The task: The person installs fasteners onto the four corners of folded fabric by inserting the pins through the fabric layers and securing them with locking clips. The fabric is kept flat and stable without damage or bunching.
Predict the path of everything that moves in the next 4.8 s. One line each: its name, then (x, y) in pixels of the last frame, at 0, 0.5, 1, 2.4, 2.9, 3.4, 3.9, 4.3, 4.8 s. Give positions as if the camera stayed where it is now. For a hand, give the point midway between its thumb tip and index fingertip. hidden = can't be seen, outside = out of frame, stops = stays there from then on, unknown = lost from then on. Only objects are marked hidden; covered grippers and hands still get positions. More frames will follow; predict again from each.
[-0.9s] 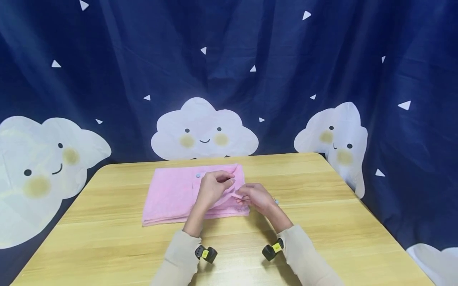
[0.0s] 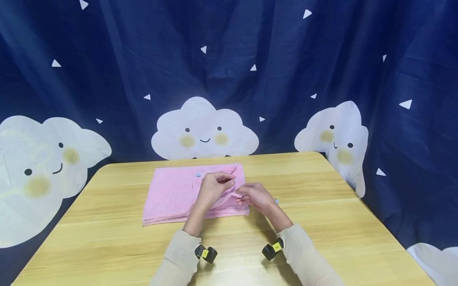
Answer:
round pale blue locking clip: hidden (233, 182) (233, 183) (233, 185) (234, 186) stops
left hand: (233, 181) (233, 182) (232, 182) (232, 185) (231, 184) (233, 186) (233, 186) (233, 189) (232, 196)

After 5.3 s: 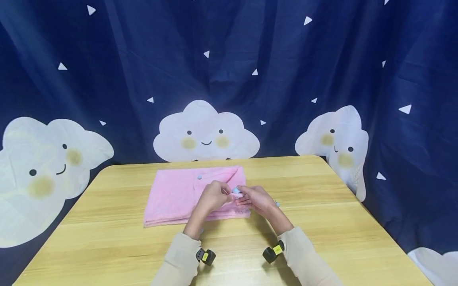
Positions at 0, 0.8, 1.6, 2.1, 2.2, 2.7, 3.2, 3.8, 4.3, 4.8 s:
round pale blue locking clip: (235, 191) (216, 175) (207, 173) stops
left hand: (232, 199) (211, 177) (201, 170) (227, 186) (233, 194) (234, 214) (233, 205) (229, 198) (233, 195) (231, 193)
right hand: (235, 192) (237, 194) (237, 194) (239, 192) (239, 192) (239, 193) (237, 193) (240, 195) (240, 193) (250, 188)

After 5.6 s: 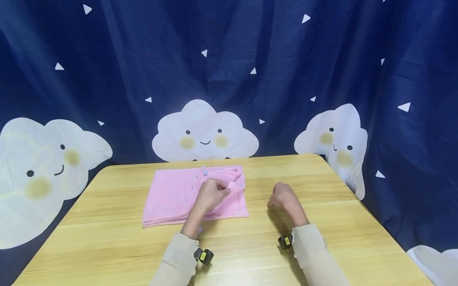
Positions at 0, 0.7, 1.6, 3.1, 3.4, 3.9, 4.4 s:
right hand: (273, 204) (268, 197) (238, 199) stops

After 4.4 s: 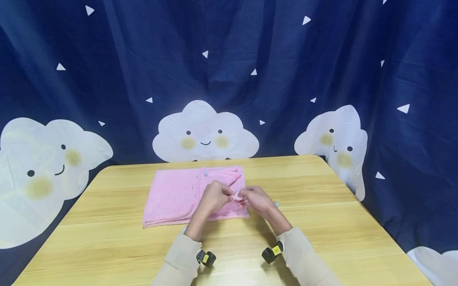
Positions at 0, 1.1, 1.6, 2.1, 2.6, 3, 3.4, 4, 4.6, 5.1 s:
round pale blue locking clip: (198, 230) (198, 230) (198, 230) (197, 231) (199, 229) (204, 217) (208, 211) (220, 188) (227, 183) (233, 184)
left hand: (231, 199) (221, 197) (200, 223) (196, 229) (199, 226) (201, 217) (206, 208) (225, 190) (226, 181) (230, 184)

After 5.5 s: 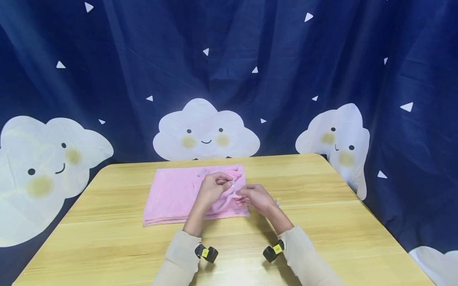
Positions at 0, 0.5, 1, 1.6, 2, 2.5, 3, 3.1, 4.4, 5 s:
round pale blue locking clip: (233, 184) (234, 183) (236, 186) (236, 188) (237, 190) (238, 192) (237, 189) (237, 189) (212, 170) (213, 172)
left hand: (231, 183) (231, 184) (232, 186) (234, 188) (233, 189) (233, 191) (232, 194) (231, 199) (207, 172) (208, 171)

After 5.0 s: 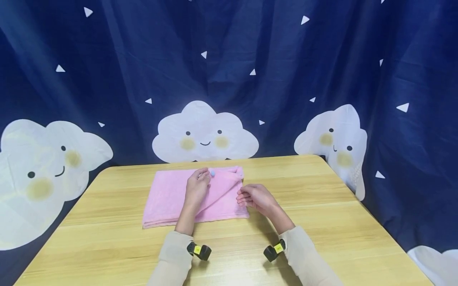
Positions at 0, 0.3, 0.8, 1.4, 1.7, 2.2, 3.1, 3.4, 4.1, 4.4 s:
left hand: (207, 172) (217, 179) (236, 214) (229, 216) (222, 207) (222, 203) (229, 197) (228, 195) (224, 191) (224, 190)
right hand: (238, 192) (238, 191) (239, 191) (239, 192) (237, 195) (238, 199) (243, 191) (259, 188) (275, 206) (275, 203)

